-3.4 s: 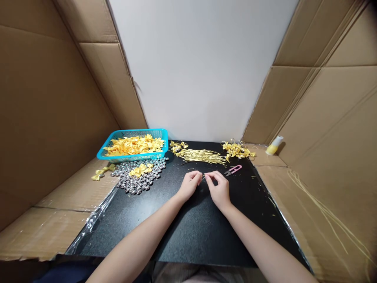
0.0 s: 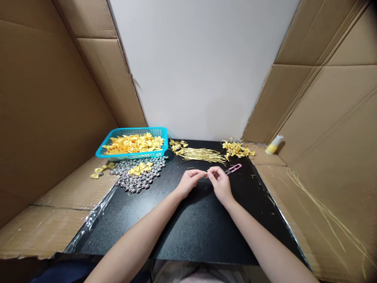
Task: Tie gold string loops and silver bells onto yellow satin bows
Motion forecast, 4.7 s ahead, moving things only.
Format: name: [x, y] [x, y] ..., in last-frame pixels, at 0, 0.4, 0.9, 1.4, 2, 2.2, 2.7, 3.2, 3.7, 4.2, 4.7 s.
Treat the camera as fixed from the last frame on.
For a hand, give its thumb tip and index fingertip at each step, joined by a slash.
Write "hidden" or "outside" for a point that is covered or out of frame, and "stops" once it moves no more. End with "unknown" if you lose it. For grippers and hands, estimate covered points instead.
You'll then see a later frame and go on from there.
gold string loop: [207, 174] [208, 174] [208, 175] [208, 176] [205, 179] [201, 180] [202, 174] [201, 176] stops
left hand: [206, 173]/[208, 176] [207, 174]/[208, 175] [207, 176]/[208, 177] [206, 176]/[206, 179] [206, 175]/[204, 178] [203, 172]/[202, 176] [203, 171]/[202, 171] [201, 169]/[200, 170] stops
right hand: [208, 172]/[209, 174] [211, 170]/[210, 171] [212, 170]/[212, 171] [211, 170]/[212, 172] [209, 173]/[210, 171] [213, 171]/[211, 169] [204, 181]/[204, 175] [204, 180]/[205, 177] [202, 181]/[205, 178] [204, 179]/[204, 177] [201, 185]/[202, 180]

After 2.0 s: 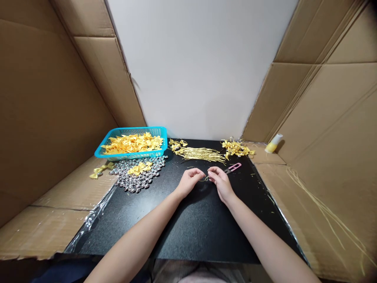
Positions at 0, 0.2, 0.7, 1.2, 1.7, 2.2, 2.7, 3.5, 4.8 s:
gold string loop: [205, 178] [200, 180] [202, 173] [200, 176] [199, 175] [198, 176] [199, 177] [199, 178] [198, 172]
left hand: [205, 174]/[204, 178] [203, 171]/[202, 175] [203, 170]/[201, 171] [201, 169]/[199, 170] [199, 167]/[197, 168] [199, 167]/[197, 168] [199, 168]/[198, 168] [200, 168]/[198, 168] [192, 165]/[192, 165]
right hand: [208, 172]/[210, 171] [213, 170]/[211, 169] [204, 180]/[203, 175] [203, 179]/[205, 176] [202, 180]/[204, 177] [203, 178]/[204, 177] [200, 184]/[202, 179] [201, 184]/[200, 180] [204, 175]/[208, 175]

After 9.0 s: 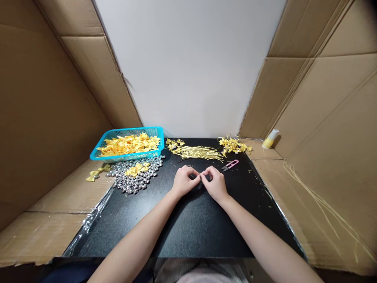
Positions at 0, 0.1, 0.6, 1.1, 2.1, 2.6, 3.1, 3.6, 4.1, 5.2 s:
right hand: [204, 175]/[205, 177] [204, 176]/[205, 178] [204, 175]/[206, 176] [205, 173]/[208, 174] [208, 170]/[213, 172] [210, 169]/[208, 167] [201, 175]/[199, 177] [201, 177]/[201, 176] [205, 176]/[202, 177] [214, 166]/[212, 163]

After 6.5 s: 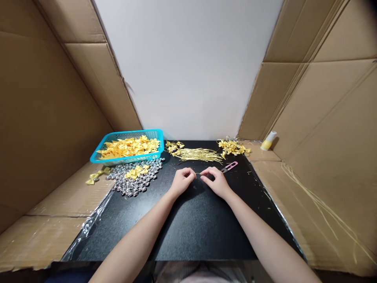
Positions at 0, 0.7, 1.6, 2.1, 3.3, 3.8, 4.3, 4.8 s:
pink thread snips: [230, 167] [230, 167] [230, 167] [230, 167] [223, 167] [226, 167] [226, 169] [212, 173]
left hand: [193, 175]/[195, 180] [195, 179]/[195, 185] [201, 177]/[201, 179] [203, 177]/[204, 177] [201, 173]/[199, 178] stops
right hand: [201, 177]/[199, 176] [202, 176]/[203, 180] [202, 175]/[202, 178] [203, 174]/[202, 176] [221, 169]/[223, 167] [221, 169]/[227, 168] [223, 168]/[226, 172] [207, 171]/[210, 174]

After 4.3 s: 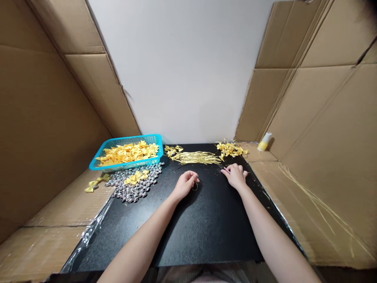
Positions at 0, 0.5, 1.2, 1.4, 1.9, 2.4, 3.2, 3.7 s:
pink thread snips: [225, 171] [211, 175] [207, 179] stops
right hand: [222, 170]/[226, 174] [207, 173]/[209, 176] [203, 178]/[207, 184] stops

